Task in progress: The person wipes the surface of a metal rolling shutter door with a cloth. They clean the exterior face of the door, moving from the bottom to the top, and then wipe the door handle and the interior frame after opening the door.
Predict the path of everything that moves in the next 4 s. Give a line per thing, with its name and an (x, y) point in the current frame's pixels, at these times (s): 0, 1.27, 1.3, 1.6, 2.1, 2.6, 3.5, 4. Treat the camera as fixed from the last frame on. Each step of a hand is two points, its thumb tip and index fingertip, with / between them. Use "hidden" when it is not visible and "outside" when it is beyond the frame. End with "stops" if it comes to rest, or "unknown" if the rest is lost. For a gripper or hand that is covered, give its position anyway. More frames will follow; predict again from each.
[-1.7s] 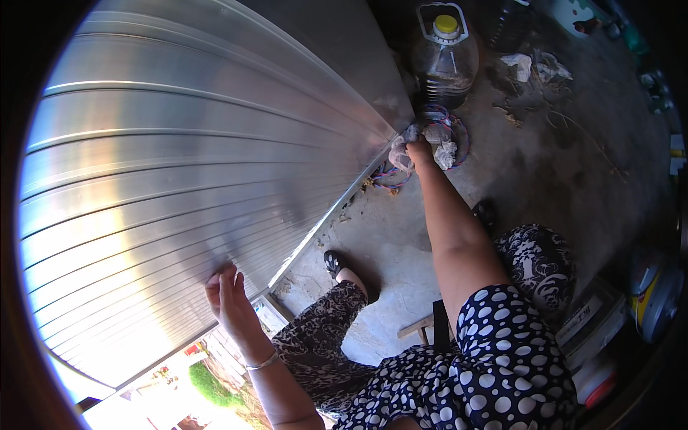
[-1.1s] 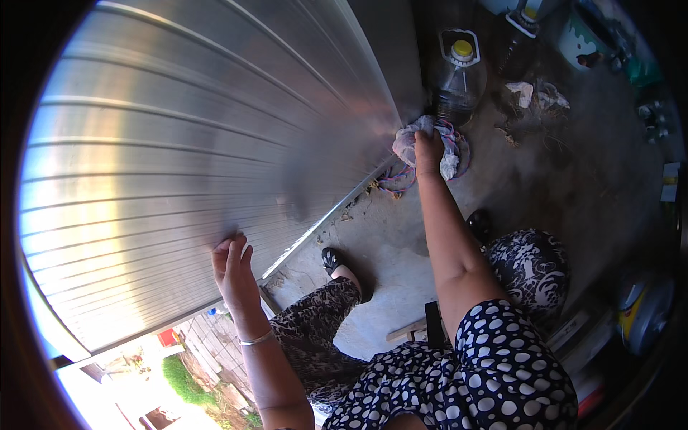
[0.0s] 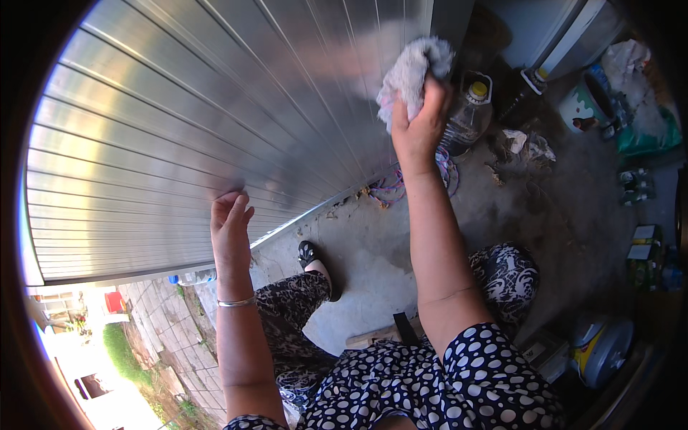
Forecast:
white and pink cleaning cloth: (411, 75) (383, 133) (386, 127) outside (385, 101) (384, 183) (360, 50) (372, 74)
left hand: (240, 197)/(238, 194) (242, 197)/(242, 195) (242, 197)/(242, 194) (246, 195)/(246, 186) (238, 199)/(239, 191) (234, 212)/(237, 204) (243, 197)/(245, 186) (235, 199)/(238, 187)
right hand: (400, 94)/(421, 70) (386, 132)/(406, 123) (384, 122)/(405, 112) outside (379, 103)/(412, 89) (381, 177)/(393, 169) (351, 48)/(381, 13) (362, 78)/(402, 50)

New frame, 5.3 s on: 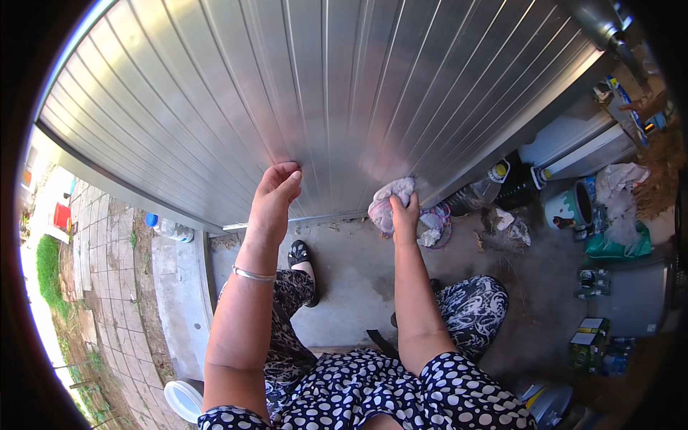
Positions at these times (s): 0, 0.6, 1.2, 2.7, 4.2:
white and pink cleaning cloth: (389, 202) (504, 42) (382, 207) (468, 56) (387, 222)
right hand: (392, 195)/(400, 189) (506, 32)/(525, 22) (382, 200)/(402, 194) (473, 42)/(488, 28) (386, 214)/(387, 210)

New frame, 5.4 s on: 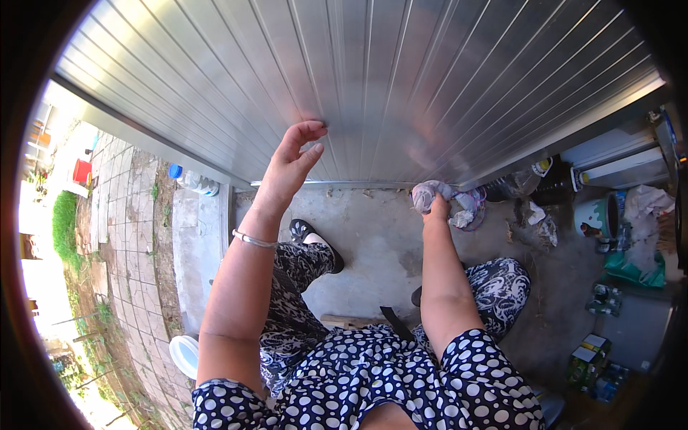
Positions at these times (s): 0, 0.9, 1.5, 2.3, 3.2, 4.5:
white and pink cleaning cloth: (430, 195) (403, 188) (415, 191) (430, 194) hidden (395, 73)
left hand: (322, 143)/(323, 127) (314, 125)/(305, 127) (311, 129)/(304, 129) (310, 131)/(309, 126) (279, 134)/(287, 125) (288, 109)/(291, 106)
right hand: (433, 190)/(438, 194) (400, 183)/(405, 178) (318, 179)/(312, 176) (430, 187)/(433, 181) (278, 202)/(280, 190) (429, 98)/(393, 76)

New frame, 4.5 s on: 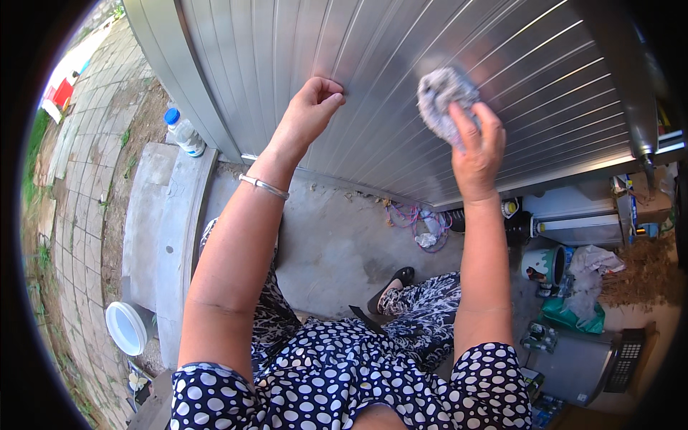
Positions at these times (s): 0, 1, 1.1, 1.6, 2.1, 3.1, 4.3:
white and pink cleaning cloth: (447, 103) (381, 198) (400, 178) (586, 76) (432, 154) (378, 189) (378, 186)
right hand: (460, 130)/(451, 106) (387, 194)/(384, 192) (411, 173)/(407, 168) (624, 81)/(611, 72) (439, 143)/(453, 147) (386, 179)/(388, 181) (381, 177)/(391, 178)

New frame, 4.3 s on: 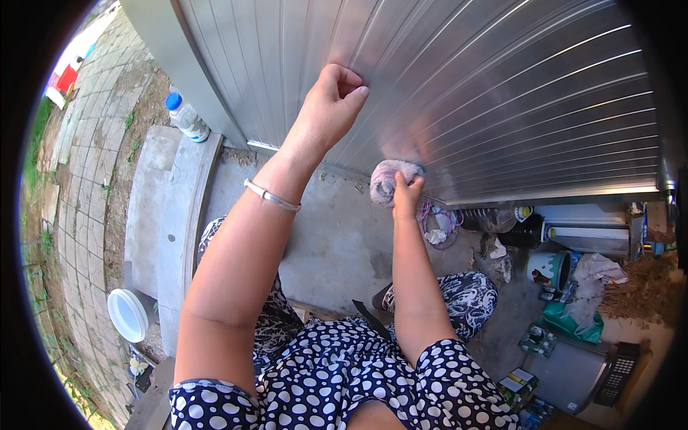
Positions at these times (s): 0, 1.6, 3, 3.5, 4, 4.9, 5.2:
white and pink cleaning cloth: (393, 181) (433, 188) (566, 173) (453, 195) (400, 201) (602, 179) (539, 182)
right hand: (397, 172)/(407, 173) (436, 179)/(454, 184) (580, 172)/(587, 180) (462, 189)/(470, 194) (405, 193)/(412, 190) (615, 175)/(624, 181) (547, 181)/(564, 189)

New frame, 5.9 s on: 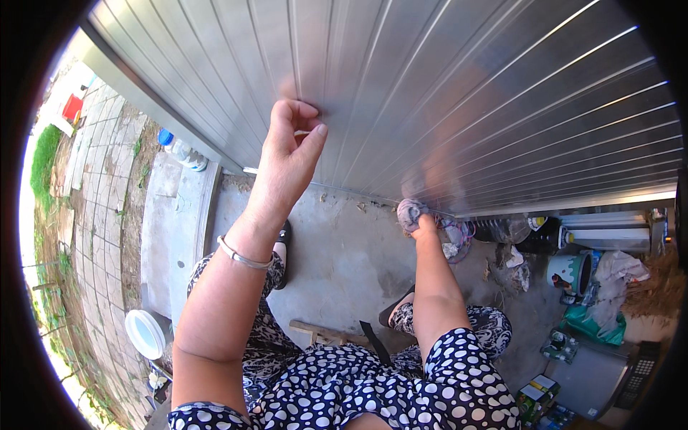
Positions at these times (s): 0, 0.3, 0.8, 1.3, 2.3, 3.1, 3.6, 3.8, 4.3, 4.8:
white and pink cleaning cloth: (413, 214) (419, 211) (608, 172) (505, 192) (410, 210) (484, 60) (346, 176) (339, 189) (338, 195) outside
left hand: (324, 125)/(314, 114) (309, 127)/(301, 119) (313, 115)/(305, 107) (309, 117)/(300, 108) (311, 130)/(300, 119) (316, 120)/(311, 110) (271, 123)/(269, 118) (260, 128)/(260, 123) (241, 128)/(243, 123) (224, 119)/(225, 115)
right hand: (408, 204)/(406, 197) (426, 205)/(429, 200) (622, 169)/(624, 165) (514, 189)/(530, 189) (419, 202)/(423, 199) (458, 99)/(454, 59) (352, 192)/(346, 187) (348, 204)/(344, 200) (354, 207)/(346, 199) (529, 33)/outside

